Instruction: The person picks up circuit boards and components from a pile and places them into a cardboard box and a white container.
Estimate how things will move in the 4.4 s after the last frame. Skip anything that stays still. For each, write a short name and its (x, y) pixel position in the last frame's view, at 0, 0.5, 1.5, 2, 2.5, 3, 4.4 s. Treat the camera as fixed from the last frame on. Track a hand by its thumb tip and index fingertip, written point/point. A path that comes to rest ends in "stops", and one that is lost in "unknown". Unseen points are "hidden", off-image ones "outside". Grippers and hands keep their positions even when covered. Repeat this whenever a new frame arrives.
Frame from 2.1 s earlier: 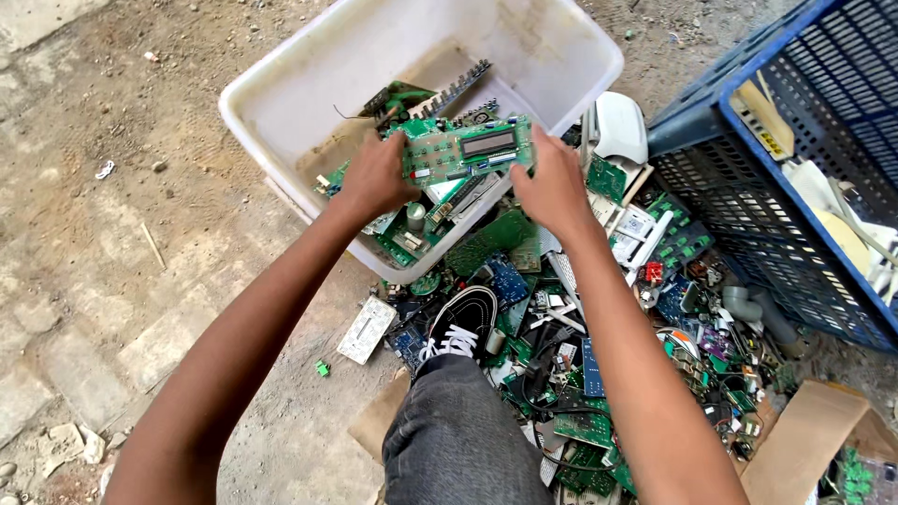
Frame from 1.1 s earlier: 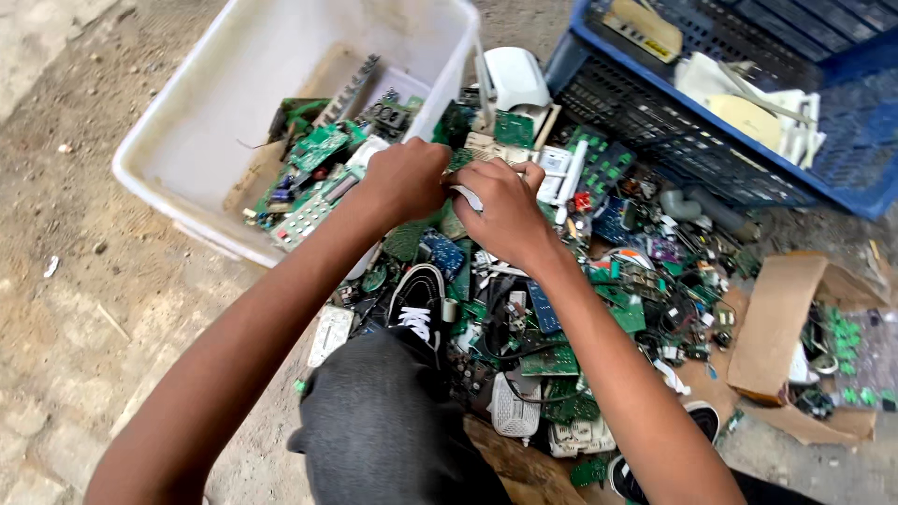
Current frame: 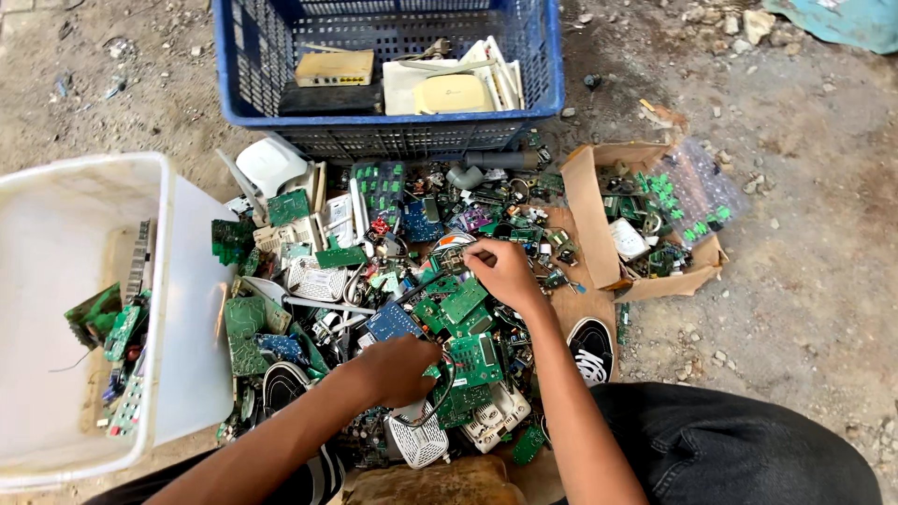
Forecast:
dark green circuit board with four square switches: (452, 260) (449, 261) (453, 253) (429, 284) (436, 287) (424, 273) (539, 219)
left hand: (428, 380)/(430, 369) (394, 341)/(393, 335) (379, 332)/(386, 325) (401, 346)/(397, 244) (412, 339)/(390, 271) (408, 320)/(395, 249) (499, 243)/(506, 191)
right hand: (468, 260)/(462, 256) (468, 268)/(458, 252) (476, 268)/(468, 228) (444, 323)/(451, 254) (451, 326)/(429, 247) (461, 311)/(428, 234) (564, 256)/(566, 207)

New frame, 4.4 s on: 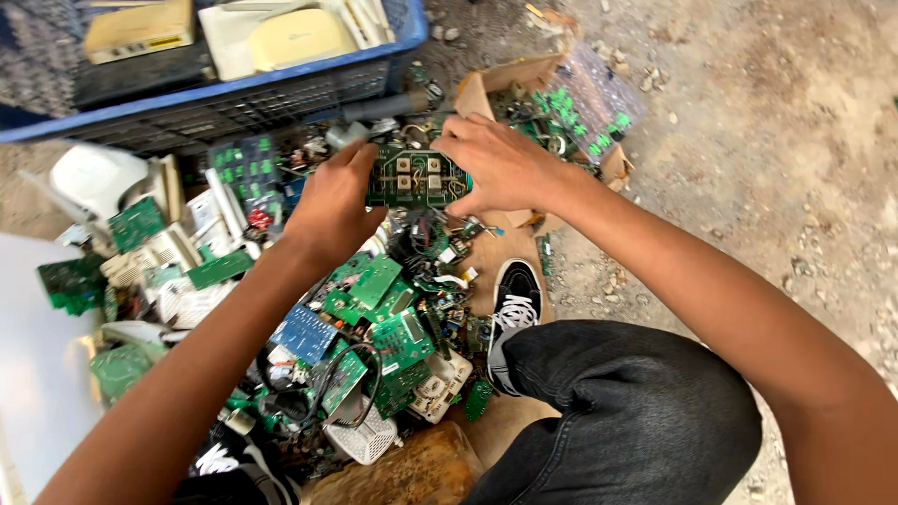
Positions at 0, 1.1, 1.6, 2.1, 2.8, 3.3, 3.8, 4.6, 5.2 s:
dark green circuit board with four square switches: (418, 177) (561, 139) hidden hidden hidden hidden hidden hidden hidden
left hand: (381, 215)/(373, 151) (520, 179)/(520, 165) (510, 144)/(514, 135) (285, 259)/(283, 211) (184, 326)/(201, 306) (170, 301)/(182, 288) (179, 315)/(178, 314) (153, 299)/(162, 286) (218, 301)/(185, 238)
right hand: (454, 214)/(445, 157) (553, 166)/(580, 149) (554, 132)/(547, 126) (387, 153)/(385, 156) (339, 205)/(338, 206) (290, 214)/(294, 214) (250, 260)/(252, 252) (230, 276)/(230, 272) (220, 234)/(195, 228)

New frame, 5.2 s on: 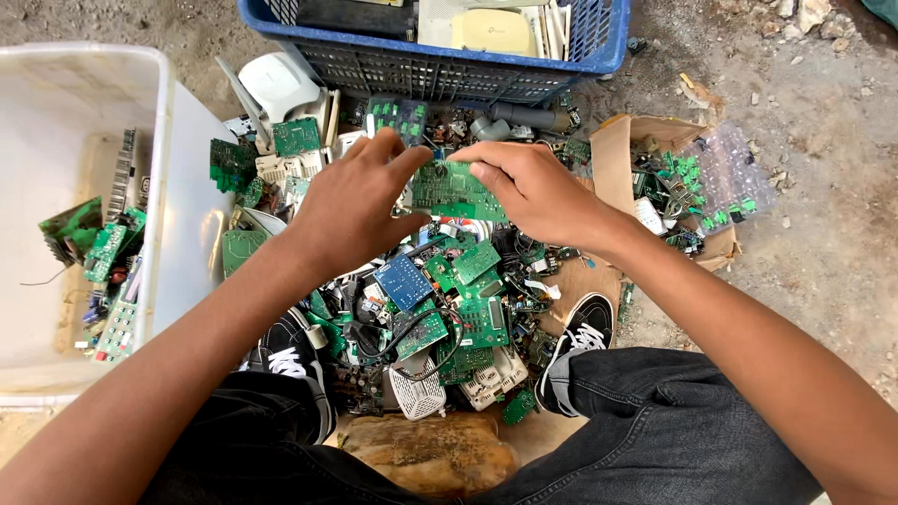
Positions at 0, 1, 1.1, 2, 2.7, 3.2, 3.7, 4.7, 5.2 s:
rectangular light green circuit board: (452, 188) (468, 198) (469, 198) (467, 200) (571, 172) (665, 170) (653, 184) (649, 181) (647, 179)
left hand: (420, 220)/(422, 158) (433, 229)/(432, 170) (434, 228)/(430, 169) (431, 233)/(430, 176) (443, 216)/(447, 179) (448, 237)/(454, 217) (552, 238)/(557, 227) (495, 218)/(500, 208) (365, 212)/(362, 217)
right hand: (478, 164)/(449, 152) (500, 230)/(491, 169) (498, 228)/(490, 169) (498, 230)/(489, 171) (591, 199)/(600, 156) (659, 194)/(688, 176) (647, 198)/(679, 190) (541, 122)/(558, 125) (488, 184)/(493, 190)

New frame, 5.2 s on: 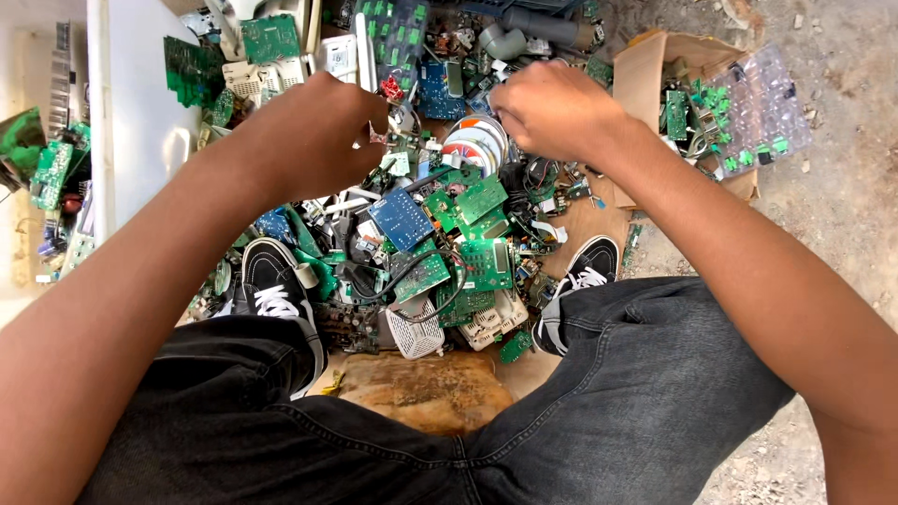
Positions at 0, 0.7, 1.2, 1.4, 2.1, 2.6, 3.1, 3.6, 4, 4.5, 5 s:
red and black labelled CD in a clear sleeve: hidden hidden hidden hidden (484, 142) (501, 121) (490, 94) outside outside (540, 62) (524, 62)
bare shiny silver CD: hidden hidden hidden hidden hidden hidden (467, 135) (489, 204) stops
left hand: (376, 139)/(371, 145) (388, 163)/(388, 165) (444, 154)/(450, 154) (479, 168)/(472, 140) (480, 143)/(464, 139) (491, 122)/(488, 119) (497, 86)/(492, 80) outside outside (470, 89)/outside (454, 108)/outside
right hand: (517, 110)/(521, 119) (510, 136)/(509, 140) (549, 147)/(547, 158) (552, 159)/(547, 166) (554, 162)/(547, 170) (544, 157)/(537, 163) (540, 129)/(541, 105) outside outside (607, 3)/outside (596, 8)/outside

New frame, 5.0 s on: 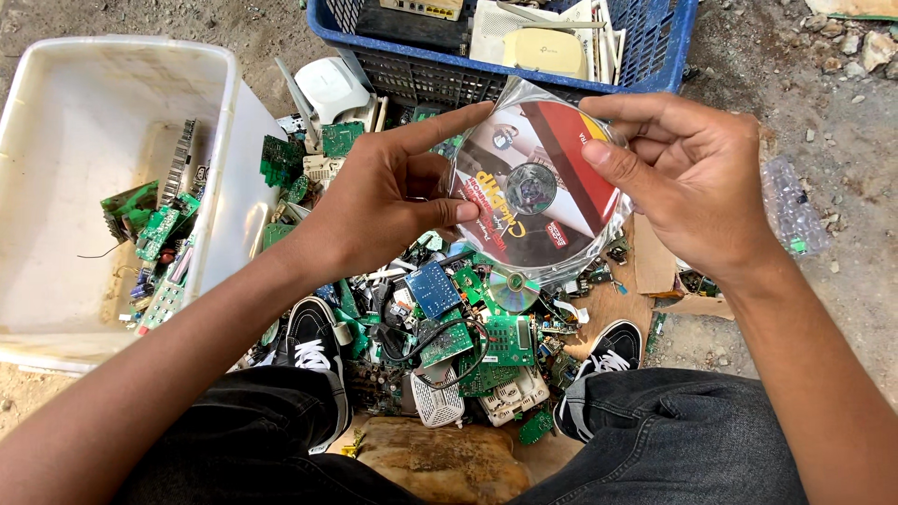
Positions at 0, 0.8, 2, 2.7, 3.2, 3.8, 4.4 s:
red and black labelled CD in a clear sleeve: (532, 187) (531, 183) (622, 190) (735, 156) (691, 184) (693, 188) (695, 193)
left hand: (479, 216)/(490, 106) (479, 212)/(490, 103) (574, 209)/(589, 138) (589, 261)/(592, 269) (552, 260)/(553, 265) (567, 248)/(565, 255) (464, 261)/(486, 254)
right hand: (585, 154)/(588, 106) (584, 149)/(579, 108) (605, 264)/(633, 127) (702, 193)/(749, 137) (663, 205)/(710, 178) (699, 177)/(704, 169) (554, 233)/(555, 219)

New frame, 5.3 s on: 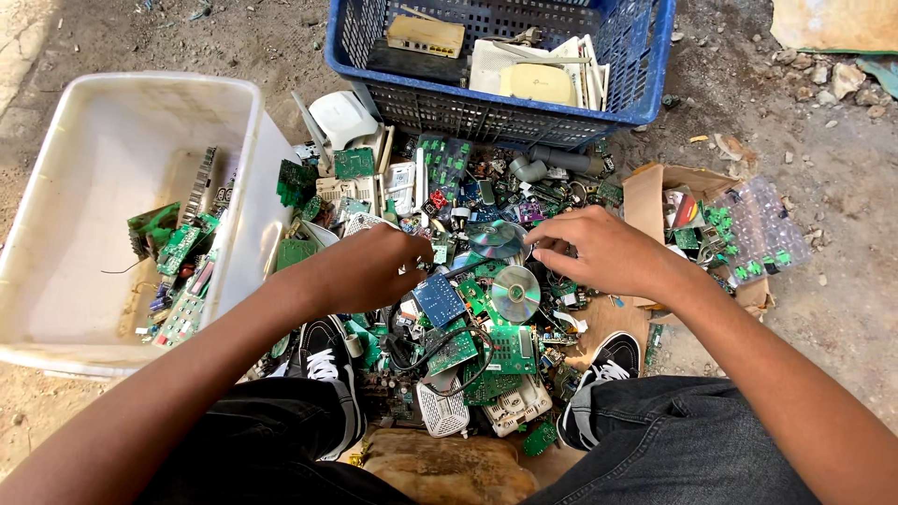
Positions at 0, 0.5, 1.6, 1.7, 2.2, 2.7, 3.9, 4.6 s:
small red connector component: (438, 199) (438, 199) hidden hidden (521, 241) (504, 272) (508, 256) (523, 223)
left hand: (422, 273)/(435, 266) (428, 253)/(437, 247) (450, 206)/(450, 194) (455, 206)/(462, 184) (505, 271)/(536, 220) (491, 294)/(516, 262) (509, 296)/(510, 244) (515, 250)/(514, 236)
right hand: (539, 253)/(536, 252) (525, 249)/(517, 251) (533, 245)/(532, 253) (535, 242)/(528, 248) (556, 251)/(539, 232) (530, 294)/(511, 280) (537, 284)/(531, 265) (553, 218)/(534, 221)

